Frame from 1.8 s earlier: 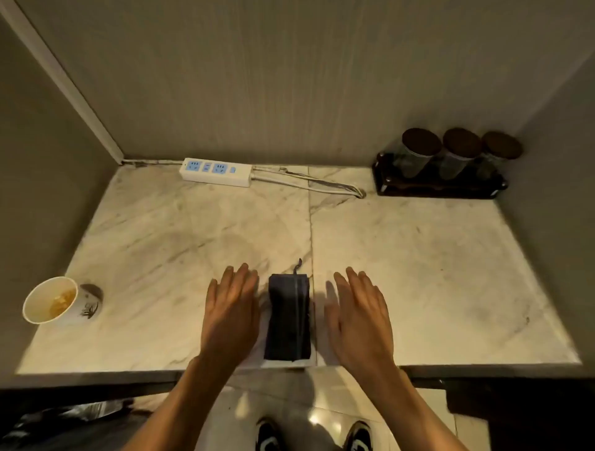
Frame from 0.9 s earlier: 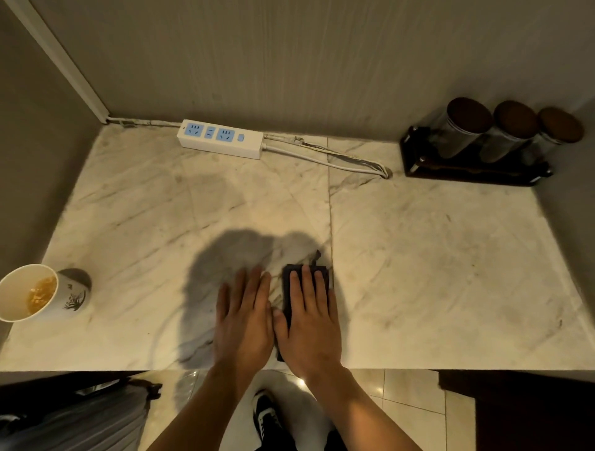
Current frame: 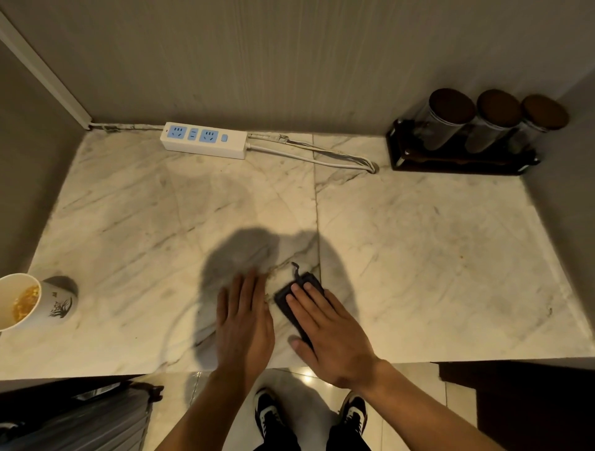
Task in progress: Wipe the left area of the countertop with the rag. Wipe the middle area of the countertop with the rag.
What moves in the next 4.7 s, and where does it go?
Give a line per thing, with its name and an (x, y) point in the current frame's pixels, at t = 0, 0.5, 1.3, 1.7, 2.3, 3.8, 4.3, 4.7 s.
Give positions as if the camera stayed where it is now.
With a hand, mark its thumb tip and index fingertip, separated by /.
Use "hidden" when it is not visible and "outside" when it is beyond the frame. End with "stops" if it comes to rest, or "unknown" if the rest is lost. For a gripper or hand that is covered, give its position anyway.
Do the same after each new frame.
dark gray folded rag: (305, 313) (315, 272) (323, 215) (334, 203) (352, 212) (376, 315) (381, 288) (381, 263)
left hand: (263, 306)/(257, 279) (287, 292)/(278, 270) (299, 288)/(282, 263) (300, 289)/(283, 261) (300, 288)/(282, 261) (338, 279)/(320, 249) (346, 277)/(329, 253) (347, 279)/(329, 254)
right hand: (292, 334)/(294, 293) (312, 288)/(305, 253) (318, 216)/(316, 188) (319, 200)/(329, 171) (341, 206)/(368, 188) (370, 333)/(363, 291) (378, 300)/(368, 262) (377, 274)/(368, 238)

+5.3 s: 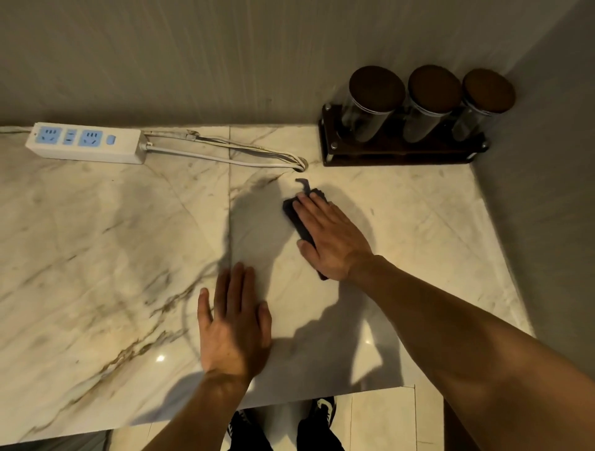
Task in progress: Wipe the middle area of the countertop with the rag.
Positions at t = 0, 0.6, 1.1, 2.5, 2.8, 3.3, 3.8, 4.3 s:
dark gray folded rag: (311, 230) (327, 206) (340, 249) (346, 321) (348, 304) (346, 262) (348, 222) (362, 211)
left hand: (258, 302)/(244, 272) (259, 302)/(244, 272) (261, 301)/(245, 269) (283, 305)/(261, 275) stops
right hand: (299, 236)/(299, 197) (311, 200)/(333, 172) (323, 241)/(357, 218) (339, 338)/(330, 293) (341, 321)/(331, 278) (338, 276)/(331, 234) (334, 224)/(338, 188) (350, 199)/(372, 176)

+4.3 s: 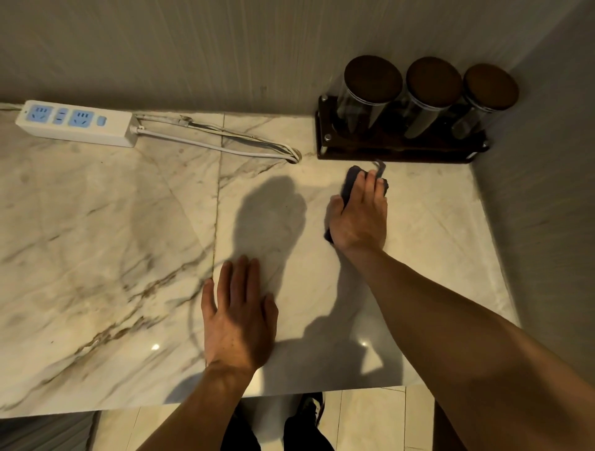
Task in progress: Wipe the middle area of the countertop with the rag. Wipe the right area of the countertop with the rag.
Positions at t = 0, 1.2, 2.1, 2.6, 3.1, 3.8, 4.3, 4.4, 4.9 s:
dark gray folded rag: (354, 206) (364, 293) (376, 319) (380, 278) (382, 245) (402, 200) (405, 228) (406, 240) (408, 302)
left hand: (262, 296)/(248, 265) (268, 297)/(249, 265) (312, 291)/(289, 261) stops
right hand: (341, 194)/(366, 172) (351, 281)/(389, 264) (370, 335)/(360, 291) (372, 294)/(362, 251) (373, 254)/(367, 213) (388, 188)/(412, 165) (395, 216)/(429, 203) (393, 228)/(429, 214) (395, 293)/(430, 270)

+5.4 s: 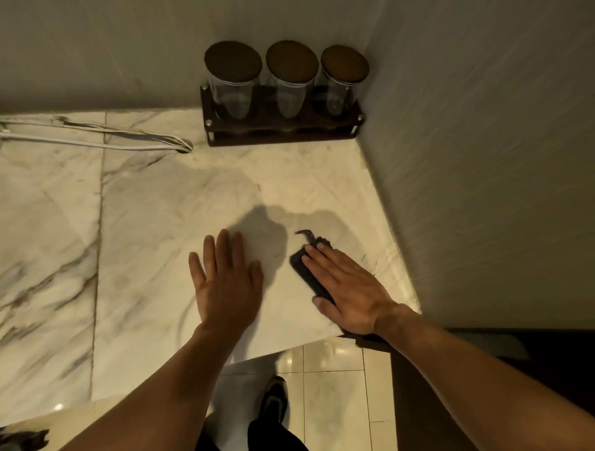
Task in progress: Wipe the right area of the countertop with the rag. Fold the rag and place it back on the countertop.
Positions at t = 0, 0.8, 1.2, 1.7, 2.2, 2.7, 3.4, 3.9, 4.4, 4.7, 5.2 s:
dark gray folded rag: (325, 282) (322, 199) (328, 174) (341, 185) (356, 232) (374, 280) (356, 380) outside (23, 450) outside (11, 364)
left hand: (254, 262)/(233, 240) (254, 263)/(234, 239) (253, 264)/(234, 238) (254, 263)/(234, 239) (255, 262)/(235, 236) (256, 261)/(235, 233) (285, 321)/(275, 279) (207, 383)/(215, 393) outside/(4, 427) outside (2, 397)/outside
right hand: (313, 295)/(307, 253) (311, 208)/(309, 173) (313, 171)/(324, 142) (336, 180)/(357, 162) (346, 226)/(375, 206) (370, 278)/(396, 256) (362, 367)/(353, 351) (268, 413)/(200, 411) (100, 393)/(102, 387) (60, 334)/(55, 327) (59, 297)/(52, 283)

